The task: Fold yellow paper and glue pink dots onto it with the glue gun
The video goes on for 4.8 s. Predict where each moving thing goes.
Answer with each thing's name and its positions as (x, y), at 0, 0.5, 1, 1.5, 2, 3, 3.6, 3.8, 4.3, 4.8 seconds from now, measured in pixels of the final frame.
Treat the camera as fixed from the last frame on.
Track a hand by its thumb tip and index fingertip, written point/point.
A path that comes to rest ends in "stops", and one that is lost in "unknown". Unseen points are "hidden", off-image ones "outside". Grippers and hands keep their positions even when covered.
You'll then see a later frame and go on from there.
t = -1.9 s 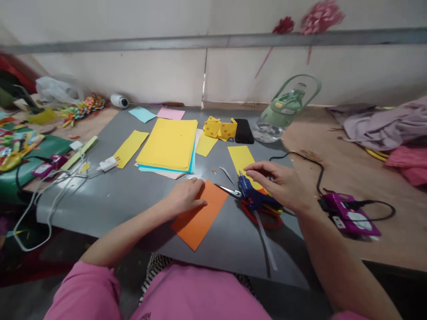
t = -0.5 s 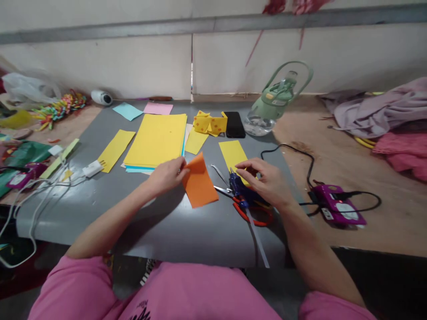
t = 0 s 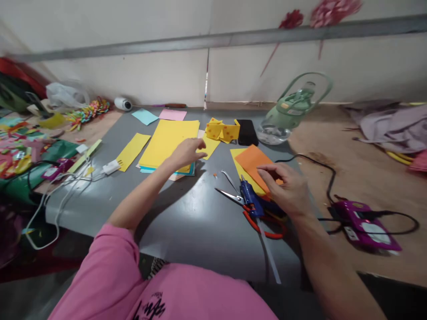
large yellow paper sheet: (169, 142) (171, 142) (172, 141) (169, 143) (170, 144) (175, 179) (172, 205) (186, 208) (176, 202) (181, 197)
blue glue gun: (252, 197) (242, 199) (286, 191) (272, 184) stops
red-handled scissors: (246, 207) (230, 199) (244, 186) (263, 189) stops
yellow paper strip: (239, 163) (239, 163) (243, 161) (236, 154) stops
left hand: (204, 154)/(202, 150) (174, 166)/(174, 159) (176, 166)/(175, 159) (174, 164)/(173, 167) (179, 167)/(179, 168) (203, 202)/(199, 199) (135, 199)/(130, 191) (152, 222)/(164, 205) (187, 227)/(184, 230) (166, 208)/(165, 210)
right hand: (258, 169)/(255, 171) (230, 202)/(227, 190) (252, 190)/(244, 191) (205, 199)/(204, 198) (202, 185)/(201, 185) (209, 187)/(202, 189) (214, 208)/(205, 209) (226, 197)/(220, 198) (232, 221)/(227, 216) (226, 220)/(228, 222)

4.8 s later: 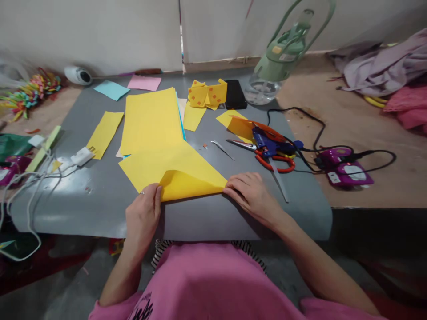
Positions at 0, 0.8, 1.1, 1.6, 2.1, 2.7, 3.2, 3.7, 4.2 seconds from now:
left hand: (158, 188)/(159, 191) (164, 183)/(157, 187) (162, 181)/(156, 187) (162, 179)/(156, 185) (163, 176)/(159, 170) (204, 191)/(199, 171) (203, 191)/(203, 172) (206, 196)/(203, 172) (206, 197)/(203, 173)
right hand: (224, 188)/(225, 190) (233, 184)/(240, 194) (231, 185)/(242, 194) (232, 185)/(243, 194) (233, 186)/(242, 192) (233, 186)/(240, 191) (257, 180)/(254, 191) (249, 184)/(244, 187) (220, 206)/(214, 189)

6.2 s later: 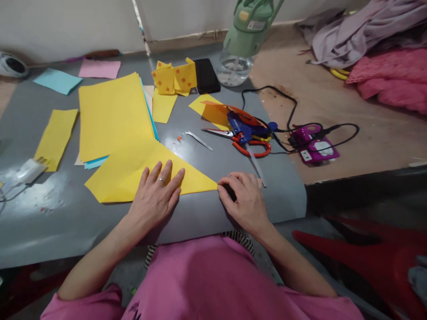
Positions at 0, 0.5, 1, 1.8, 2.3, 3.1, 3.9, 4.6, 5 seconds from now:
large yellow paper sheet: (147, 171) (147, 171) (148, 172) (148, 173) (150, 172) (150, 179) (166, 174) (160, 176) (161, 176)
left hand: (177, 187)/(182, 171) (179, 189)/(185, 172) (192, 199)/(200, 178) (207, 225)/(193, 189) (169, 223)/(149, 190) (127, 205)/(119, 189) (167, 209)/(168, 187) (154, 210)/(162, 188) (154, 212)/(162, 190)
right hand: (220, 184)/(219, 185) (217, 193)/(212, 187) (216, 198)/(214, 188) (217, 196)/(212, 187) (217, 194)/(213, 187) (215, 192)/(216, 190) (181, 215)/(180, 191) (197, 211)/(204, 182) (212, 202)/(224, 174)

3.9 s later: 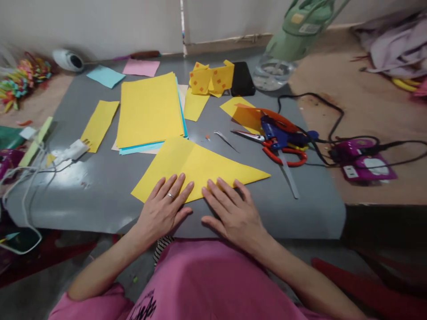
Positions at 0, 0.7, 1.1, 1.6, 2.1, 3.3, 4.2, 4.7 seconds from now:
large yellow paper sheet: (191, 171) (186, 172) (187, 172) (186, 171) (186, 171) (181, 167) (183, 191) (237, 187)
left hand: (188, 205)/(192, 183) (175, 204)/(187, 184) (175, 205)/(187, 185) (173, 206)/(185, 186) (175, 205)/(187, 185) (154, 204)/(146, 178) (151, 224)/(166, 214) (178, 225)/(164, 164)
right hand: (203, 213)/(204, 189) (219, 212)/(228, 185) (236, 206)/(252, 179) (232, 204)/(252, 177) (237, 206)/(260, 179) (202, 203)/(206, 172) (212, 201)/(212, 180) (269, 167)/(253, 159)

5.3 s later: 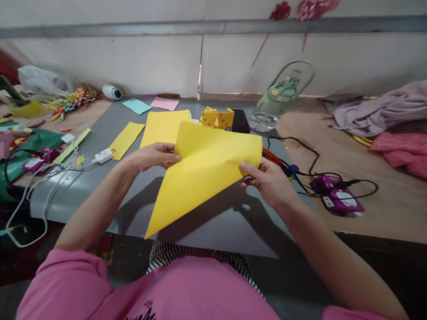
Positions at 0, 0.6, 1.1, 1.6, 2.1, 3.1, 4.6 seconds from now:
large yellow paper sheet: (204, 169) (273, 144) (218, 209) (207, 190) (207, 173) (209, 170) (211, 177)
left hand: (182, 159)/(181, 160) (206, 165)/(219, 150) (193, 170)/(200, 162) (169, 192)/(179, 194) (174, 178)/(168, 182) (175, 176)/(169, 178) (199, 180)/(208, 175)
right hand: (237, 165)/(237, 161) (239, 174)/(243, 149) (267, 178)/(261, 163) (228, 200)/(218, 194) (222, 186)/(226, 190) (220, 180)/(236, 188) (224, 190)/(230, 193)

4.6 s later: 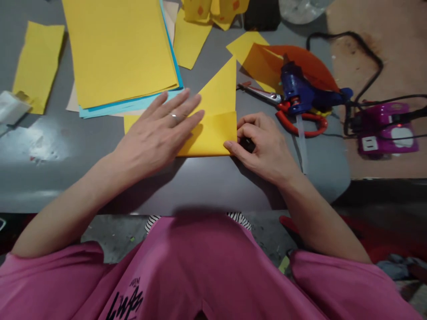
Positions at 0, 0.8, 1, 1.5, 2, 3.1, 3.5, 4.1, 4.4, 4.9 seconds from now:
left hand: (186, 134)/(201, 122) (198, 139)/(208, 126) (197, 140)/(208, 123) (196, 139)/(209, 121) (197, 136)/(206, 121) (194, 136)/(208, 121) (195, 136)/(209, 121) (196, 136)/(206, 120) (197, 137)/(206, 119) (196, 144)/(210, 126)
right hand: (226, 142)/(235, 146) (229, 142)/(235, 149) (227, 144)/(234, 148) (226, 142)/(217, 128) (217, 157)/(202, 150) (228, 159)/(214, 156) (231, 157)/(218, 157) (238, 155)/(223, 152) (237, 158)/(224, 156) (219, 165)/(209, 156)

